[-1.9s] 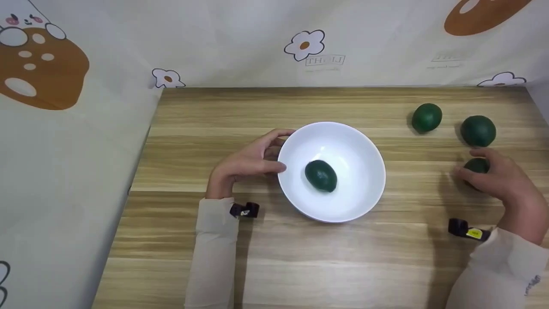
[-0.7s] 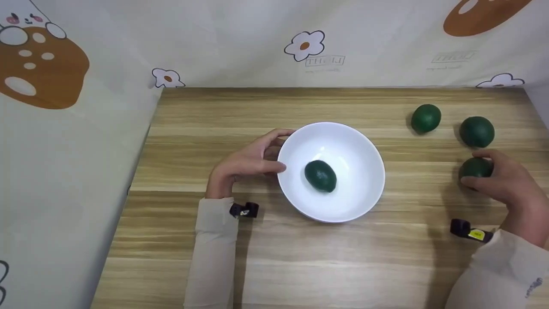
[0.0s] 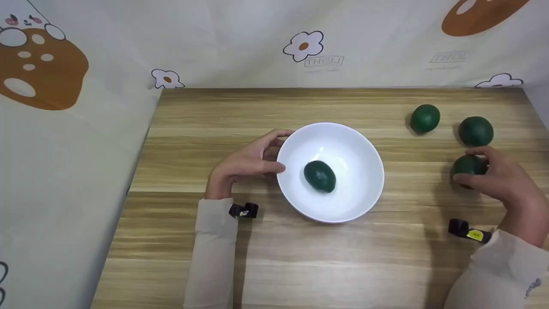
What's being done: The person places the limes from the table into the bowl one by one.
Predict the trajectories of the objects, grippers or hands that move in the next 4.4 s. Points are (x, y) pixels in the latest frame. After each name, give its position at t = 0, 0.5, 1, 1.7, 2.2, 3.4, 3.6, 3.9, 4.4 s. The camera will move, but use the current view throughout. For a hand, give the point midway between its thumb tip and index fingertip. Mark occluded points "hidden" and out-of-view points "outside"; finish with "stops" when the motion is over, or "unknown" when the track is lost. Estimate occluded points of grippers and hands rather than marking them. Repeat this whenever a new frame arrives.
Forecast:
dark green lime: (468, 172) (460, 170) (453, 168) (450, 169) (445, 169) (427, 159) (425, 156) (423, 153) (415, 151)
right hand: (463, 167) (452, 165) (445, 164) (440, 164) (435, 164) (415, 155) (413, 153) (413, 151) (404, 149)

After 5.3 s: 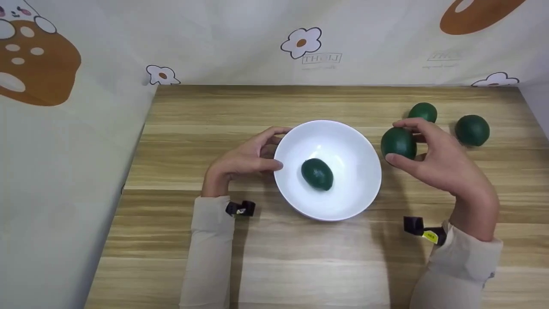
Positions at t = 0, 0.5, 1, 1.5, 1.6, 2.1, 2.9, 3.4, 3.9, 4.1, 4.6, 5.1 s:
dark green lime: (398, 146) (393, 144) (384, 144) (376, 144) (375, 144) (366, 143) (350, 145) (351, 142) (325, 189) stops
right hand: (388, 145) (381, 144) (373, 144) (364, 144) (363, 144) (354, 145) (339, 147) (337, 144) (339, 139) (342, 138) (349, 136) (361, 130)

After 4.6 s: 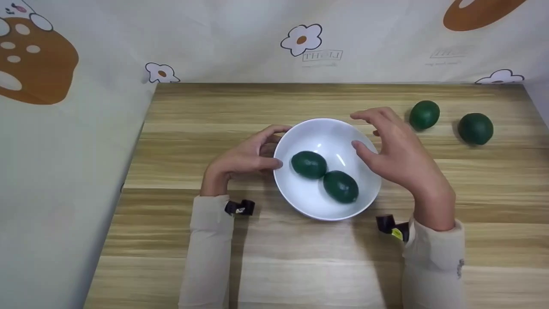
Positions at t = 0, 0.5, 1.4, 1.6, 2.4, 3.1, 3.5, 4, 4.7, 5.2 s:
right hand: (349, 134) (362, 129) (376, 123) (378, 120) (389, 115) (399, 111) (400, 109) (405, 109) (405, 114) (408, 116)

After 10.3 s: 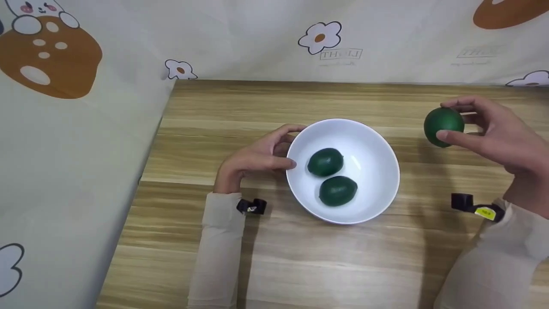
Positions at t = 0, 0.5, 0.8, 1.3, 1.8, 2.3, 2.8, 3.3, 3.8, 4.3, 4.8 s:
green lime: (443, 127) (435, 128) (430, 128) (423, 129) (419, 129) (414, 128) (392, 131) (382, 133) (375, 135) stops
right hand: (435, 125) (430, 125) (424, 126) (418, 127) (415, 128) (409, 127) (385, 131) (374, 133) (368, 135) (361, 139) (363, 138)

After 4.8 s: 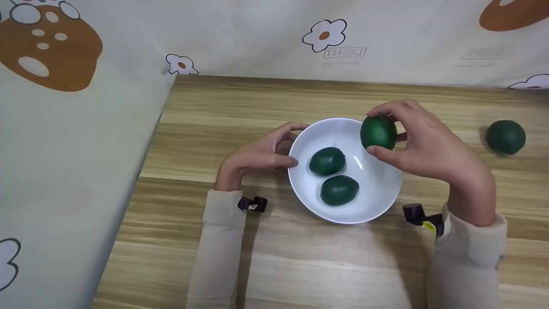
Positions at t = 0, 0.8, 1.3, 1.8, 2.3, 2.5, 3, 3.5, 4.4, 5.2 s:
green lime: (378, 135) (375, 140) (360, 174) stops
right hand: (366, 138) (359, 145) (364, 136) (367, 135) (379, 130) (379, 129) (389, 126) (400, 122) (417, 118) (425, 115)

